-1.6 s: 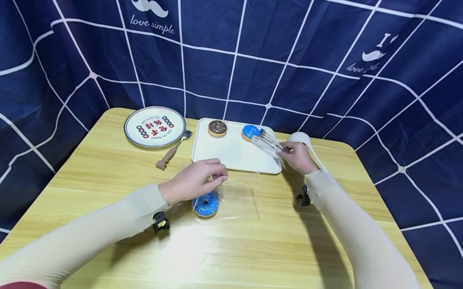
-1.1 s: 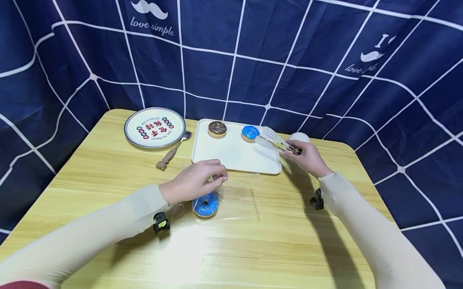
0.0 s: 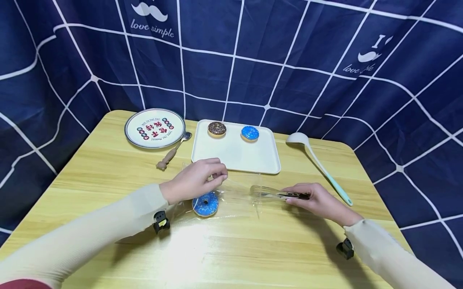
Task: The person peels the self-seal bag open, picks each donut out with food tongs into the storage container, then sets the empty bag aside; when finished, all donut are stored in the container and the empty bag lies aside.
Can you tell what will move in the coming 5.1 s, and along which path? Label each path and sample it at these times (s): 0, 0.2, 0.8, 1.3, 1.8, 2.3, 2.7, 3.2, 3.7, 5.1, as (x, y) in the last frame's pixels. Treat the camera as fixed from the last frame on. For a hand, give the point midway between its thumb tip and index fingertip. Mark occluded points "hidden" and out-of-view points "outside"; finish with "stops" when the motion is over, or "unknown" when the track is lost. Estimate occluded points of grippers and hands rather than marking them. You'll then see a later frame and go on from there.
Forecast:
metal food tongs: (279, 194) (270, 197) (279, 198) (263, 200) (245, 199) (241, 199) (243, 199) (257, 202) (275, 203) (281, 164)
blue frosted donut: (205, 204) (205, 204) (205, 204) (205, 204) (205, 204) (203, 205) (205, 205) (218, 206) (238, 203) (249, 157)
right hand: (292, 197) (284, 200) (292, 201) (275, 201) (257, 202) (253, 202) (255, 202) (270, 204) (289, 206) (295, 169)

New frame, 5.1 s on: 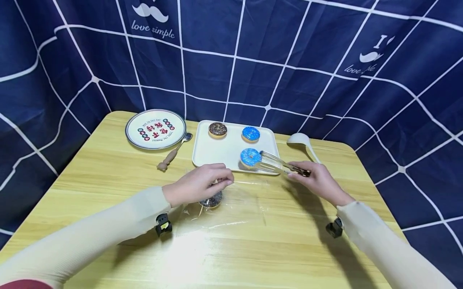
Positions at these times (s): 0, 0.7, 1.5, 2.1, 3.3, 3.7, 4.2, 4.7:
metal food tongs: (282, 165) (247, 152) (245, 154) (263, 157) (287, 204) (268, 203) (250, 200) (246, 199)
blue frosted donut: (250, 158) (219, 148) stops
right hand: (296, 170) (261, 156) (258, 158) (276, 161) (301, 205) (281, 206) (264, 204) (261, 204)

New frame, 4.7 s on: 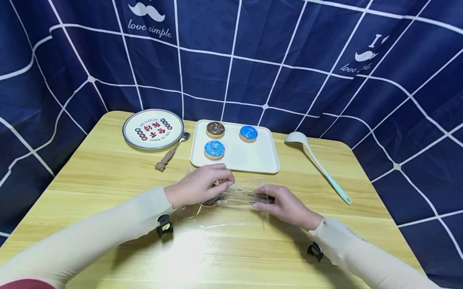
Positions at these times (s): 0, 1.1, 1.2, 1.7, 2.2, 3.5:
metal food tongs: (245, 197) (270, 205) (275, 206) (295, 187) (281, 166) (296, 164)
clear self-seal plastic bag: (224, 202) (208, 197) (203, 196) (198, 196) (193, 199) (193, 201)
chocolate sprinkled donut: (209, 197) (232, 201) (237, 201) (260, 175) (254, 152) (249, 153)
left hand: (239, 186) (223, 182) (220, 181) (212, 183) (215, 199) unknown
right hand: (259, 202) (286, 211) (291, 212) (310, 197) (296, 173) (309, 172)

